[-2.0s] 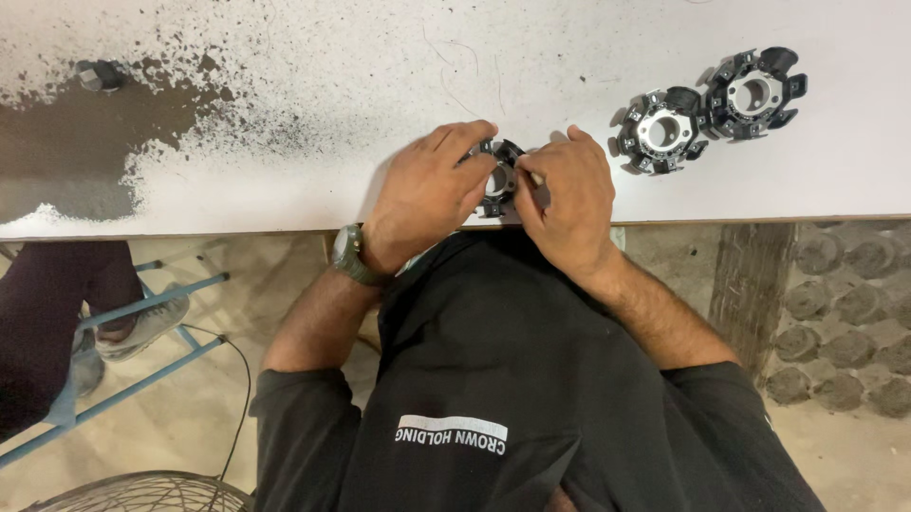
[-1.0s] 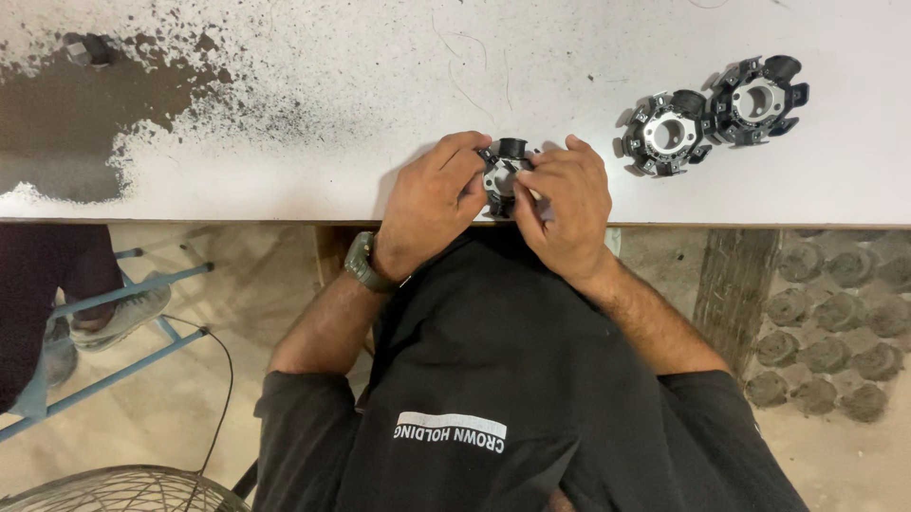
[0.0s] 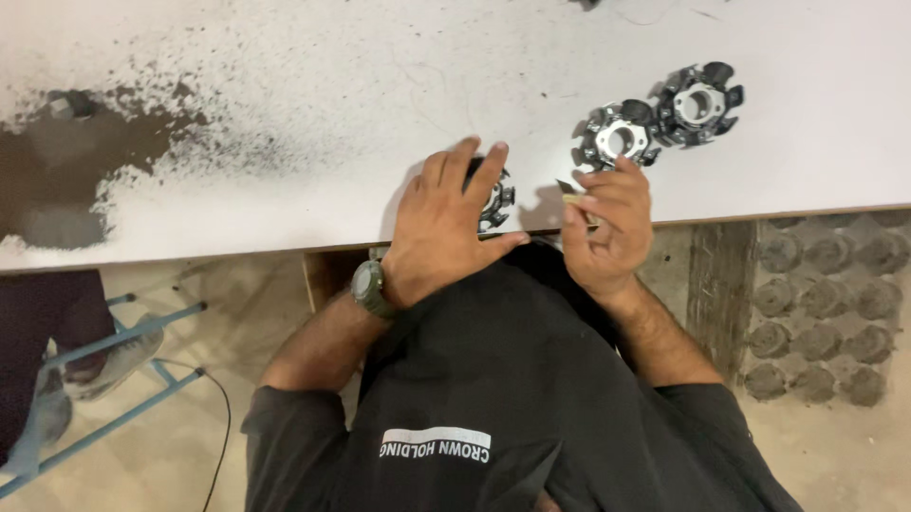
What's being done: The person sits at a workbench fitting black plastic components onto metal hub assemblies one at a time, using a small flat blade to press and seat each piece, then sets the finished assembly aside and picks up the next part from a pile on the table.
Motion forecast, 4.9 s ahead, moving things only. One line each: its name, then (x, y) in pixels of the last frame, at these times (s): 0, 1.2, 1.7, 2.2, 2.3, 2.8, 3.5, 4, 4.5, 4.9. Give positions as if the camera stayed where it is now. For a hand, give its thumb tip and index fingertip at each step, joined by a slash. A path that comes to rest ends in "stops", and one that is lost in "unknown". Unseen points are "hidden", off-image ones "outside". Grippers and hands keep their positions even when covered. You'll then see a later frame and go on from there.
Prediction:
small flat blade with taped handle: (571, 195) (859, 159) (493, 75) (516, 127) (569, 123) (639, 163) (551, 161) (566, 161) (602, 184) (589, 227)
black plastic coil bobbin: hidden hidden hidden hidden hidden (497, 164) (536, 193) (548, 189) (560, 185) (563, 189)
left hand: (511, 232)/(496, 153) (588, 233)/(612, 169) unknown
right hand: (573, 208)/(589, 205) (859, 164)/(874, 162) (506, 85)/(512, 72) (513, 138)/(519, 129) (564, 132)/(569, 123) (636, 173)/(649, 165) (534, 214)/(544, 174) (546, 208)/(556, 176) (578, 212)/(586, 194) (573, 221)/(582, 212)

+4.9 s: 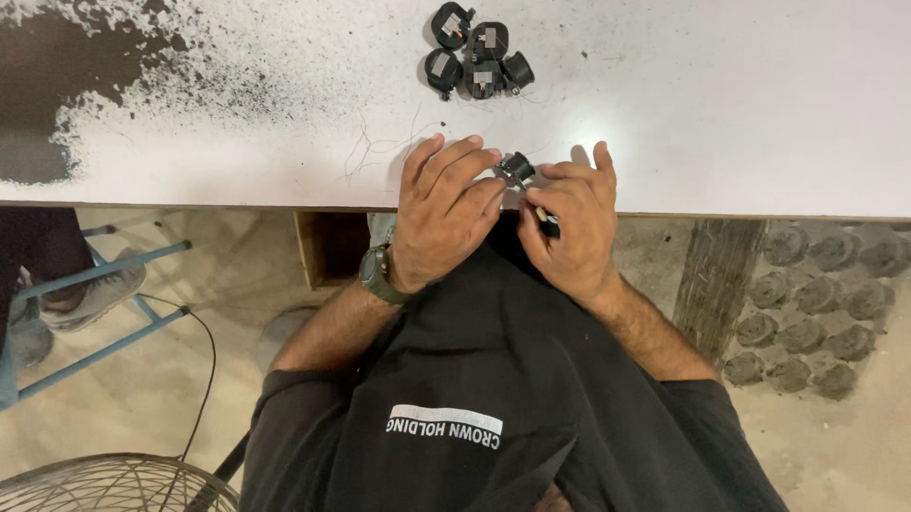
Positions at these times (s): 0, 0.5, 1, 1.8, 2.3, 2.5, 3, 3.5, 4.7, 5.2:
small flat blade with taped handle: (539, 210) (529, 219) (520, 219) (529, 160) (519, 164) (517, 165) (507, 221) (510, 218) (506, 163) (518, 198)
black plastic coil bobbin: (517, 169) (512, 175) (506, 176) (498, 182) (489, 185) (487, 188) (492, 186) (496, 186) (571, 30) (571, 30)
black plastic coil bobbin: (517, 70) (517, 70) (517, 70) (517, 70) (517, 70) (517, 70) (517, 70) (517, 70) (470, 184) (470, 177)
left hand: (494, 191)/(495, 182) (499, 191)/(495, 185) (488, 193)/(487, 182) (473, 187)/(474, 177) (471, 200)/(471, 195) (466, 191)/(463, 184) (472, 198)/(463, 193) (477, 198)/(471, 192) (483, 204)/(474, 170) (467, 208)/(453, 189)
right hand: (527, 202)/(532, 195) (518, 208)/(524, 202) (516, 207)/(514, 209) (499, 198)/(514, 173) (489, 205)/(506, 181) (488, 207)/(504, 181) (498, 217)/(502, 211) (505, 211)/(504, 211) (481, 200)/(494, 175) (504, 210)/(504, 196)

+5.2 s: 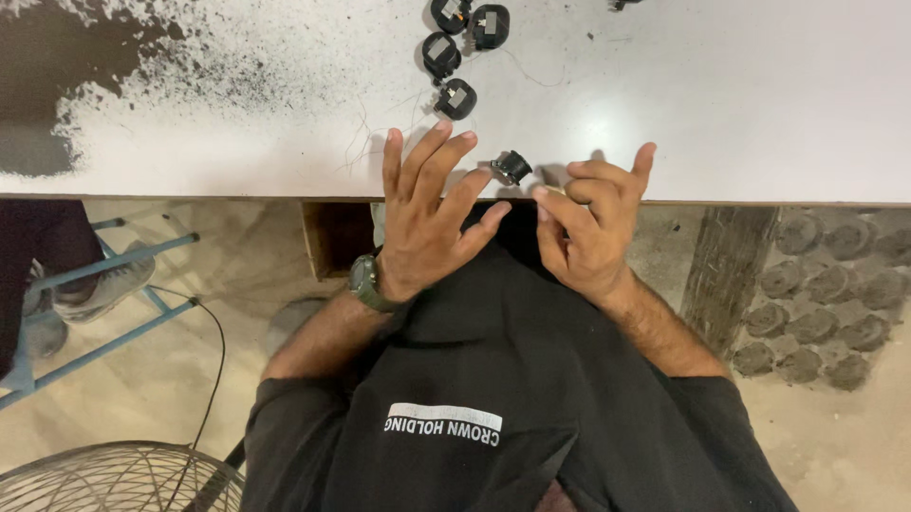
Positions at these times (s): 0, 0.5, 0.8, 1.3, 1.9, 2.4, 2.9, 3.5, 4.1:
small flat blade with taped handle: (552, 189) (537, 216) (534, 216) (531, 219) (521, 191) (532, 148) (531, 151) (527, 151) (537, 222)
left hand: (498, 201)/(484, 180) (492, 189)/(494, 188) (494, 189)/(497, 190) (490, 183)/(490, 185) (486, 182)/(484, 167) (478, 185)/(482, 165) (482, 185)/(476, 180) (477, 188)/(474, 178) (499, 195)/(490, 187)
right hand: (536, 201)/(539, 187) (526, 200)/(528, 198) (519, 200)/(523, 199) (520, 206)/(522, 207) (523, 197)/(514, 194) (503, 191)/(514, 161) (500, 191)/(512, 161) (499, 199)/(509, 165) (524, 208)/(530, 205)

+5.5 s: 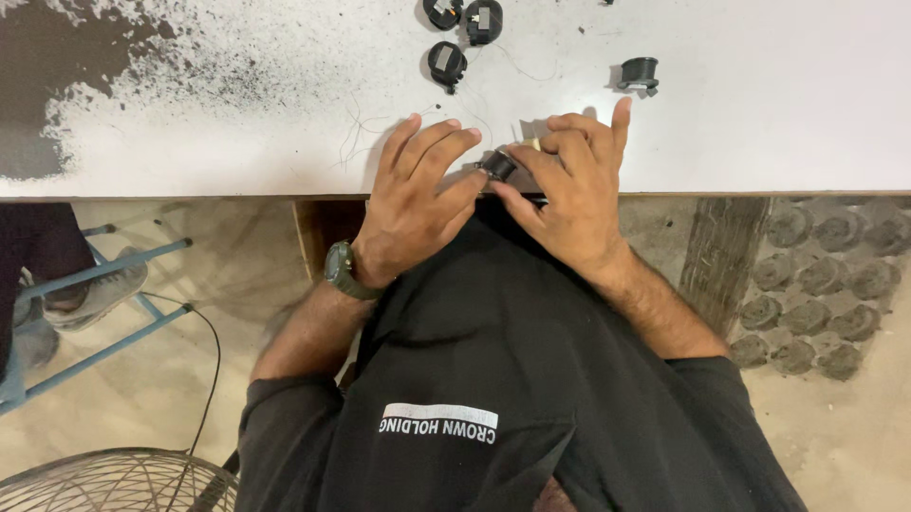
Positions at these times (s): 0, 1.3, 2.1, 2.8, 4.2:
small flat blade with taped handle: (532, 141) (524, 211) (543, 137) (523, 149) (527, 217)
left hand: (475, 190)/(479, 176) (485, 181)/(482, 180) (478, 173)/(482, 138) (471, 184)/(469, 184) (492, 191)/(482, 183)
right hand: (500, 189)/(515, 151) (513, 199)/(516, 198) (516, 187)/(524, 157) (497, 195)/(511, 164) (517, 204)/(520, 203)

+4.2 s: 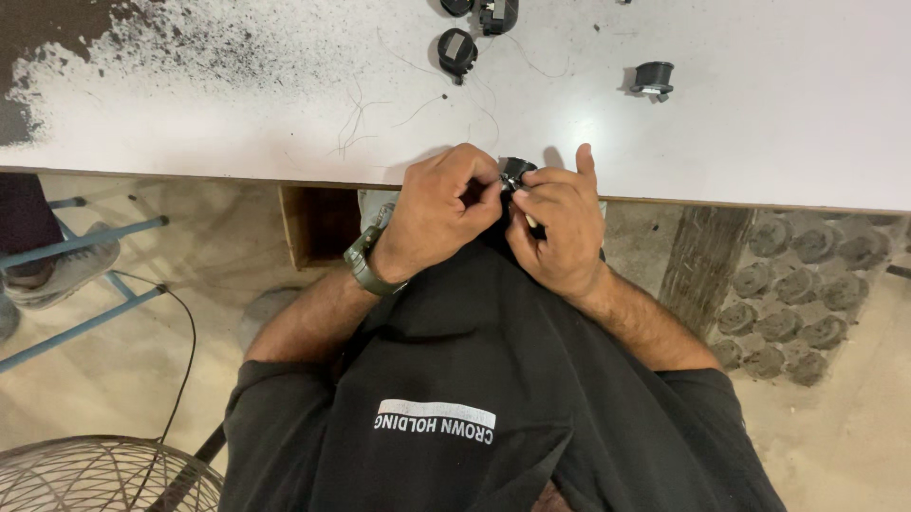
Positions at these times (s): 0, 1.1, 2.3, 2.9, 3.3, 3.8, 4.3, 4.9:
small flat blade with taped handle: (528, 216) (537, 142) (536, 187) (518, 209) (517, 207) (517, 208) (501, 183) (530, 132)
black plastic coil bobbin: (517, 174) (610, 79) stops
black plastic coil bobbin: (457, 51) (499, 158) stops
left hand: (495, 188)/(486, 179) (485, 186)/(511, 149) (481, 175)/(483, 168) (478, 178)/(478, 172) (476, 179)/(478, 178) (478, 176)/(476, 171) (479, 176)/(477, 174) (468, 160)/(467, 140)
right hand: (519, 202)/(523, 201) (506, 183)/(527, 160) (525, 197)/(523, 185) (504, 195)/(513, 191) (505, 189)/(511, 189) (507, 190)/(511, 192) (506, 186)/(504, 194) (501, 178)/(513, 144)

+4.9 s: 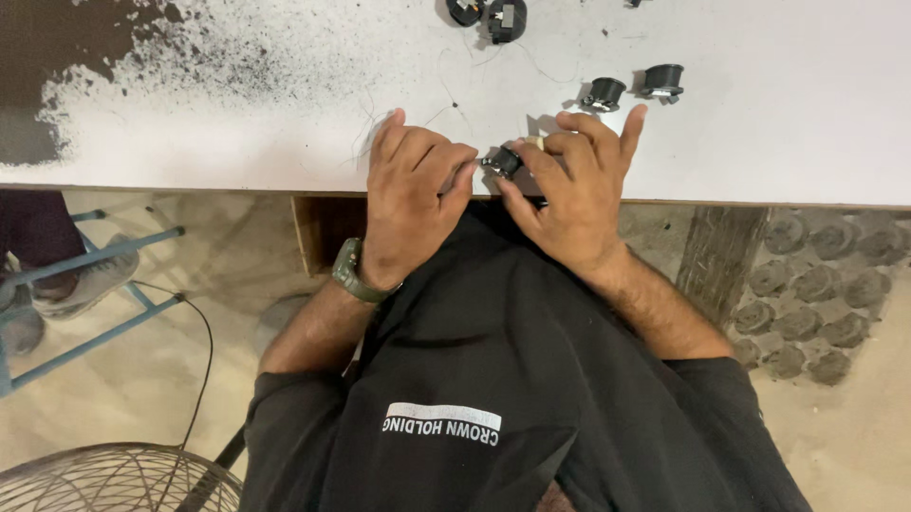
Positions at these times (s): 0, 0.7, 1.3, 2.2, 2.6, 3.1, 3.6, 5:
small flat blade with taped handle: (534, 137) (525, 143) (528, 215) (521, 172) (563, 127) (542, 167) (523, 203) (511, 216)
black plastic coil bobbin: (503, 162) (502, 169) (508, 171) (589, 90) stops
black plastic coil bobbin: (465, 10) (465, 10) (465, 10) hidden hidden (515, 167) (497, 163) (490, 168)
black plastic coil bobbin: (505, 20) (505, 20) (505, 20) (519, 24) stops
left hand: (473, 166)/(472, 146) (481, 175)/(478, 165) (486, 180)/(478, 175) unknown
right hand: (507, 183)/(517, 149) (501, 190)/(516, 161) (516, 206)/(521, 200) (535, 192)/(518, 178) (531, 172)/(544, 132) (510, 184)/(526, 157) (519, 201)/(522, 188) (506, 204)/(506, 204)

